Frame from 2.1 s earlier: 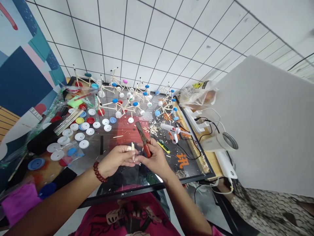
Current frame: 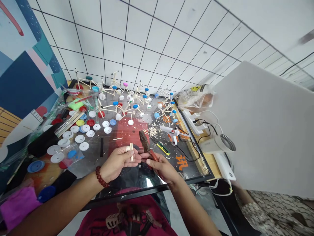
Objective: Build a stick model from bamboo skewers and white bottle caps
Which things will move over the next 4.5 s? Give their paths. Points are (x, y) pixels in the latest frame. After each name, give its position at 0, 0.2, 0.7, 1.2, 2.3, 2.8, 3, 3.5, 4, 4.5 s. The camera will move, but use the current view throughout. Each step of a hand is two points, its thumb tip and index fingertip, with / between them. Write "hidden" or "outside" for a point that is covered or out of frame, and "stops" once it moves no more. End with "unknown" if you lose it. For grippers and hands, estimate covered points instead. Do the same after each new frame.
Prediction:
red-handled pliers: (148, 149) (148, 155) (152, 163) (150, 164) (148, 158) (148, 160) (148, 164) (157, 151) (147, 151) (148, 156)
bunch of short bamboo sticks: (132, 152) (133, 156) (133, 160) (132, 162) (132, 159) (131, 160) (131, 160) (127, 150) (131, 151) (130, 153)
left hand: (138, 150)/(137, 154) (140, 155)/(139, 159) (140, 161)/(139, 164) (140, 161)/(140, 164) (137, 153)/(140, 156) (138, 155)/(136, 161) (137, 157)/(133, 165) (132, 147)/(133, 147) (135, 150)/(136, 151) (137, 151)/(136, 155)
right hand: (145, 162)/(140, 158) (149, 172)/(142, 164) (158, 185)/(143, 168) (161, 183)/(143, 172) (161, 172)/(153, 173) (153, 176)/(149, 174) (149, 182)/(152, 177) (143, 167)/(148, 158) (134, 158)/(137, 154) (150, 170)/(143, 164)

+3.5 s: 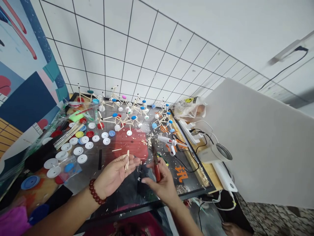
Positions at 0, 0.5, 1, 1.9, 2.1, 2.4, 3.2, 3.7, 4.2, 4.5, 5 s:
red-handled pliers: (156, 162) (146, 161) (147, 166) (150, 173) (149, 173) (148, 172) (144, 164) (143, 165) (139, 163) (135, 161) (135, 160)
bunch of short bamboo sticks: (127, 161) (130, 162) (130, 164) (131, 173) (131, 174) (130, 173) (129, 169) (128, 169) hidden hidden hidden
left hand: (131, 158)/(132, 158) (135, 161)/(135, 162) (136, 162)/(135, 166) (139, 172)/(139, 174) (139, 173)/(139, 174) (139, 173)/(138, 174) (137, 165)/(136, 168) (136, 166)/(135, 169) (132, 156)/(132, 165) (129, 153)/(126, 163) (128, 155)/(126, 163)
right hand: (143, 179)/(148, 169) (134, 169)/(137, 165) (150, 182)/(143, 175) (152, 190)/(143, 179) (151, 190)/(143, 181) (153, 185)/(148, 185) (154, 175)/(141, 167) (151, 176)/(141, 170) (147, 174)/(142, 168) (141, 171)/(139, 165) (138, 172)/(138, 163)

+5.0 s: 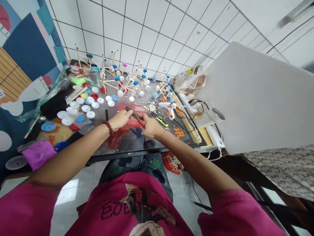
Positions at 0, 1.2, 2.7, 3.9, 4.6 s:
red-handled pliers: (138, 118) (140, 120) (143, 120) (158, 127) (161, 139)
bunch of short bamboo sticks: hidden hidden (144, 122) (137, 118) (137, 117)
right hand: (141, 128)/(141, 121) (146, 132)/(140, 126) (148, 119)/(146, 121) (156, 123)/(154, 118) (139, 123)/(134, 109)

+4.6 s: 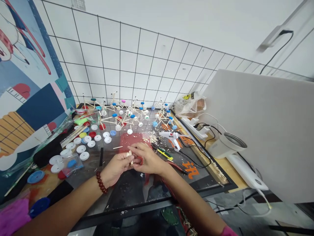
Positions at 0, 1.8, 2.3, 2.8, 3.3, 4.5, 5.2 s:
bunch of short bamboo sticks: (131, 157) (137, 160) (137, 158) (138, 158) (137, 159) (135, 154) (136, 158)
bundle of plastic-wrapped bamboo sticks: (72, 136) (70, 134) (45, 143) (43, 137) (41, 131) (53, 145) (53, 145)
left hand: (137, 156)/(138, 159) (64, 145)/(60, 144) (56, 143)/(43, 145) unknown
right hand: (134, 164)/(126, 148) (137, 165)/(135, 152) (138, 163)/(136, 151) (138, 163)/(136, 151) (138, 164)/(135, 152) (137, 165)/(138, 140) (138, 160)/(132, 151)

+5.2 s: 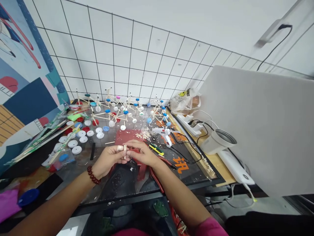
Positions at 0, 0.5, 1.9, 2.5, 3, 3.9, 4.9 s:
stick model with blue and white caps: (120, 115) (120, 115) (120, 115) (120, 115) (120, 115) (121, 117) (127, 107)
right hand: (126, 154)/(122, 146) (127, 151)/(127, 150) (129, 145)/(128, 148) (129, 148)/(131, 152) (127, 146)/(127, 149) (132, 120)/(132, 119) (140, 112)/(141, 113)

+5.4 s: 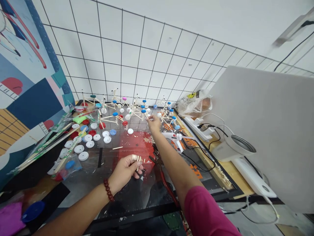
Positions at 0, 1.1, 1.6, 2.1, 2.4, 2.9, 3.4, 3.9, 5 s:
stick model with blue and white caps: (136, 111) (141, 103) (145, 97) (134, 112) (135, 115) stops
right hand: (147, 119)/(147, 119) (155, 109)/(154, 109) (159, 105)/(158, 104) (146, 118)/(145, 118) (144, 124)/(145, 120) (137, 176)/(135, 156) (137, 177)/(136, 153) (137, 176)/(134, 155) (138, 175)/(138, 159)

